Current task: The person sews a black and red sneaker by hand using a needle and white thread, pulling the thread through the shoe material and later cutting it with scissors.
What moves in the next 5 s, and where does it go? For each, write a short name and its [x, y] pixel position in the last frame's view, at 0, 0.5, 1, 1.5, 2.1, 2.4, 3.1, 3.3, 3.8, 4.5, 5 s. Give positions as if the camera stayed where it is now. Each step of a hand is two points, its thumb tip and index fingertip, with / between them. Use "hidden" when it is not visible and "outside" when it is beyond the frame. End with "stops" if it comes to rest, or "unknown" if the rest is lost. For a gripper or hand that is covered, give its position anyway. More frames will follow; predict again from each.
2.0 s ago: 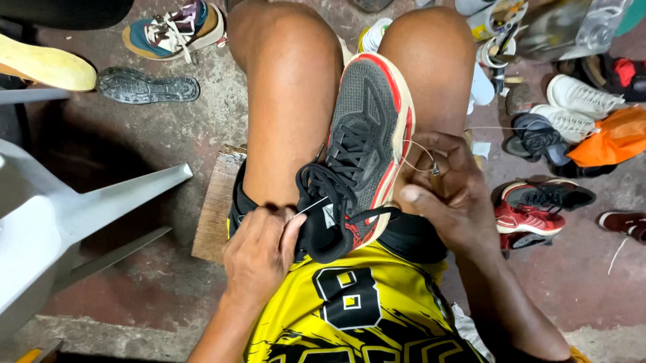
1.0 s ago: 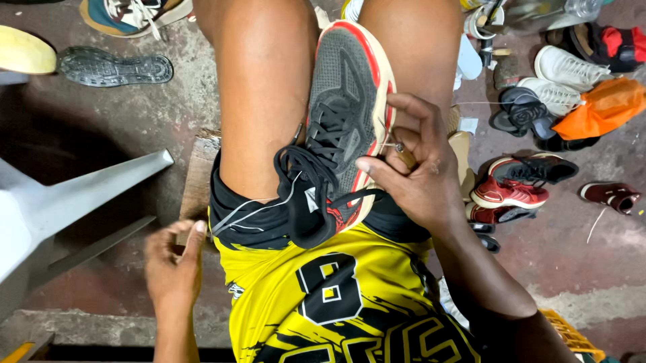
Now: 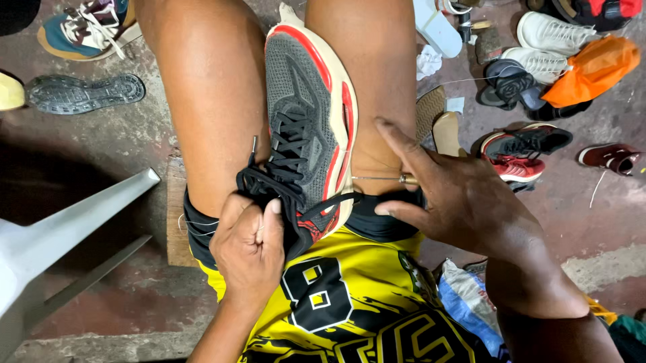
black and red sneaker: [307, 141] [301, 142] [307, 142] [312, 130] [317, 142] [314, 145] [308, 144] [309, 142] [317, 148] [313, 149] [313, 154]
wooden-handled stitching awl: [404, 179] [406, 155] [369, 147] [403, 111] [469, 124] [480, 123] [476, 128] [464, 138] [377, 178] [373, 178] [374, 205]
white thread: [368, 178] [360, 156] [203, 212] [210, 197] [401, 140] [407, 138] [397, 137] [393, 138] [436, 139] [431, 147] [453, 160]
left hand: [275, 202]/[259, 234] [272, 226]/[271, 211] [282, 209]/[275, 225] [281, 211]/[276, 204] [307, 194]/[313, 174] [323, 192]/[326, 177] [330, 194]/[324, 167] [327, 193]/[320, 165] [311, 204]/[313, 172] [309, 209]/[320, 177] [294, 215]/[320, 189]
right hand: [380, 213]/[384, 116] [380, 159]/[386, 160] [338, 145]/[350, 151] [381, 117]/[379, 132] [453, 118]/[440, 132] [466, 118]/[452, 128] [454, 122]/[451, 133] [430, 143]/[440, 143] [349, 178]/[353, 147] [343, 180]/[345, 156] [325, 199]/[361, 174]

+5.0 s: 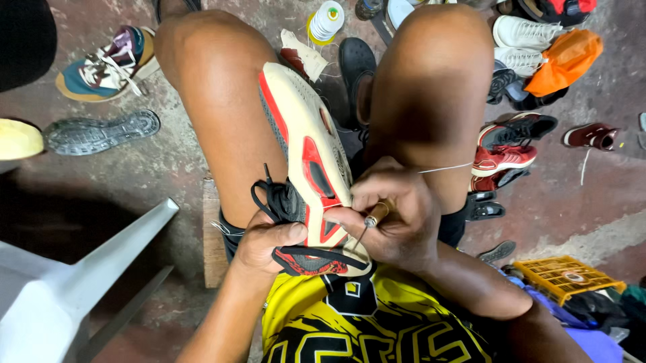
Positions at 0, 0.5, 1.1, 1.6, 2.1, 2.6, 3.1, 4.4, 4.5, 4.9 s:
black and red sneaker: [311, 171] [306, 172] [304, 162] [302, 158] [306, 154] [305, 154] [304, 152] stops
wooden-handled stitching awl: [374, 217] [372, 184] [419, 161] [411, 174] [374, 167] [375, 165] [389, 165] [373, 164] stops
white thread: [444, 168] [458, 170] [369, 158] [414, 145] [414, 145] [414, 145] [364, 165] [455, 66] stops
left hand: [298, 230]/[320, 202] [305, 227]/[320, 194] [318, 214]/[319, 187] [320, 204]/[314, 177] [314, 194]/[317, 176] [314, 197]/[312, 172] [321, 199]/[320, 173] [316, 187]/[311, 161] stops
right hand: [327, 214]/[358, 188] [333, 194]/[351, 161] [384, 162]/[395, 157] [390, 167]/[376, 146] [370, 172]/[352, 152] [380, 173]/[356, 147] [372, 167]/[364, 137] [377, 165]/[353, 143] [377, 165]/[352, 143] [378, 170]/[351, 144]

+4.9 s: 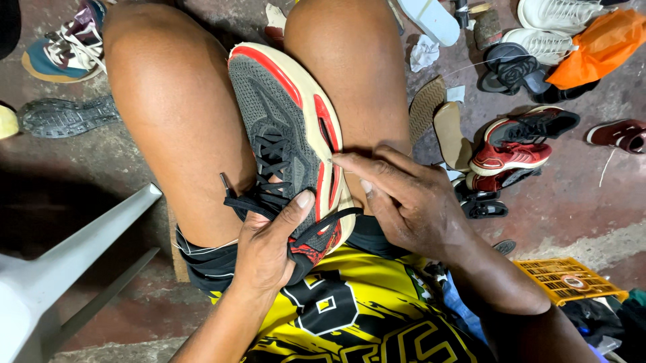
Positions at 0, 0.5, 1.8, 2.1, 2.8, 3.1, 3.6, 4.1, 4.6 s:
black and red sneaker: [289, 154] [290, 155] [297, 151] [294, 152] [296, 152] [294, 151] [292, 150] [301, 156] [302, 156]
wooden-handled stitching awl: [363, 176] [363, 177] [364, 170] [349, 159] [348, 161] [347, 161] [347, 163] [395, 161] [390, 158]
white thread: [456, 70] [456, 70] [456, 70] [456, 70] [456, 70] [456, 70] [456, 70] [231, 258] [263, 238]
left hand: [305, 199]/[301, 168] [307, 200]/[303, 169] [323, 203]/[323, 180] [320, 200]/[319, 170] [323, 197]/[324, 190] [321, 202]/[320, 183] [335, 228]/[327, 212] [174, 279]/[192, 289] [259, 251]/[237, 228]
right hand: [370, 182]/[340, 156] [371, 182]/[340, 155] [381, 182]/[339, 160] [388, 178]/[352, 153] [359, 178]/[344, 157] [355, 164]/[346, 152] [361, 168]/[348, 158] [368, 161]/[355, 148] [369, 158]/[358, 148]

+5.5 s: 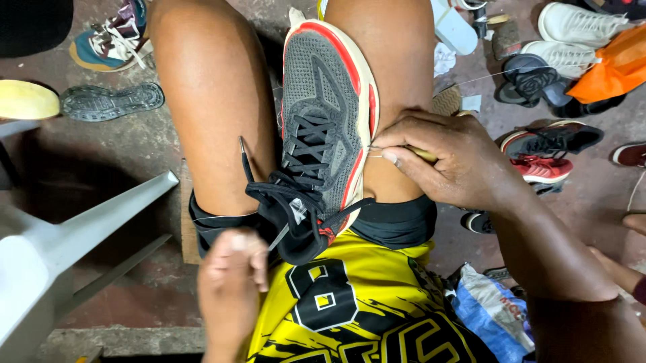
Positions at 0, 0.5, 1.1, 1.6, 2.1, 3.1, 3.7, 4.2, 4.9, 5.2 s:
black and red sneaker: [321, 141] [320, 138] [309, 139] [318, 143] [323, 145] [324, 149] [320, 136] [312, 144] [310, 149] [340, 141]
wooden-handled stitching awl: [416, 152] [412, 155] [367, 147] hidden hidden hidden hidden hidden [410, 137] [435, 163]
white thread: [279, 237] [372, 157] [354, 154] [374, 161] [374, 167] [364, 168] [230, 241] [351, 161] [377, 151] [380, 155]
left hand: [240, 238]/[256, 246] [306, 205]/[308, 219] [291, 199]/[296, 173] [303, 204]/[309, 172] [318, 232]/[338, 199] [310, 206]/[303, 209] [313, 205]/[317, 198] [311, 202]/[322, 183] [269, 241]/[283, 220] [223, 222]/[198, 203]
right hand: [387, 154]/[379, 144] [389, 155]/[375, 145] [381, 155]/[373, 147] [379, 155]/[376, 145] [388, 157]/[382, 149] [368, 165]/[377, 156] [382, 163]/[365, 141] [358, 171]/[394, 148] [409, 153]/[447, 141] [406, 165]/[429, 157]

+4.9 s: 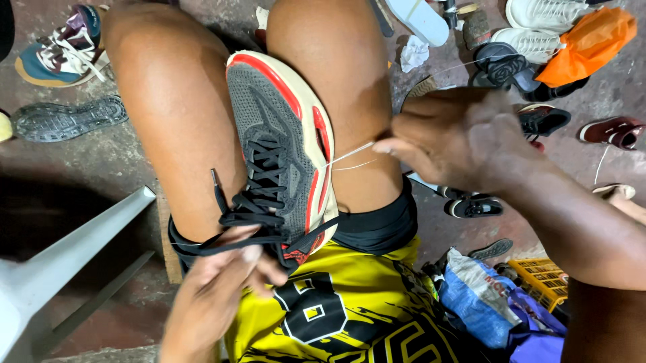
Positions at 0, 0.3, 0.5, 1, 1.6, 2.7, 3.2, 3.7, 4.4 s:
black and red sneaker: [283, 159] [300, 162] [300, 162] [306, 168] [301, 166] [288, 154] [289, 163] [289, 156] [288, 165]
wooden-handled stitching awl: [384, 139] [408, 167] [410, 170] [391, 181] [389, 185] hidden hidden hidden [381, 168]
white thread: [351, 156] [349, 163] [356, 163] [341, 182] [357, 174] [325, 178] [387, 147] [351, 175] [361, 167]
left hand: [252, 253]/[264, 231] [194, 247]/[164, 231] [352, 204]/[345, 178] [315, 179]/[304, 173] [343, 164]/[337, 154] [351, 207]/[333, 125] [356, 219]/[336, 128] [361, 207]/[331, 111] [246, 269]/[209, 234]
right hand: [384, 155]/[421, 141] [379, 172]/[402, 160] [375, 174]/[402, 163] [355, 190]/[361, 185] [367, 190]/[384, 188] [341, 177]/[345, 172] [628, 51]/[643, 44] [468, 150]/[463, 125] [366, 185]/[364, 117]

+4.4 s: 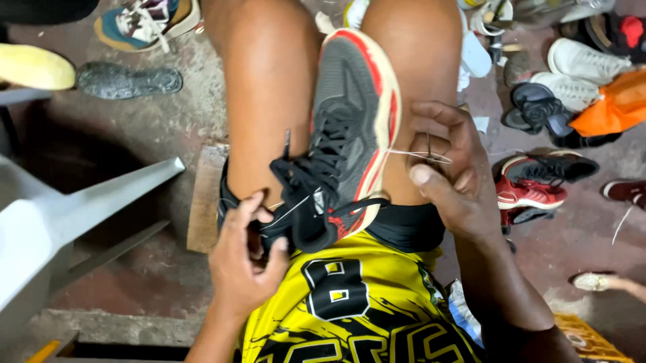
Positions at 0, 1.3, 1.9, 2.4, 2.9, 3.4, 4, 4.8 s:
black and red sneaker: [345, 141] [338, 155] [345, 150] [344, 151] [337, 155] [341, 149] [337, 142] [335, 138]
wooden-handled stitching awl: [431, 157] [404, 163] [411, 168] [410, 168] [405, 168] [407, 168] [400, 164] [406, 171]
white thread: [412, 154] [289, 203] [261, 204] [282, 212] [264, 221] [388, 157] [382, 157] [379, 152]
left hand: [280, 236]/[255, 195] [267, 230]/[256, 213] [288, 217]/[262, 206] [273, 223]/[254, 208] [215, 263]/[203, 266] [300, 203]/[293, 194] [287, 205]/[269, 235] [283, 206]/[267, 236]
right hand: [416, 169]/[423, 110] [355, 177]/[386, 100] [359, 181]/[389, 105] [361, 178]/[396, 107] [355, 180]/[385, 107] [354, 177]/[386, 102] [351, 177]/[383, 104] [367, 182]/[394, 147]

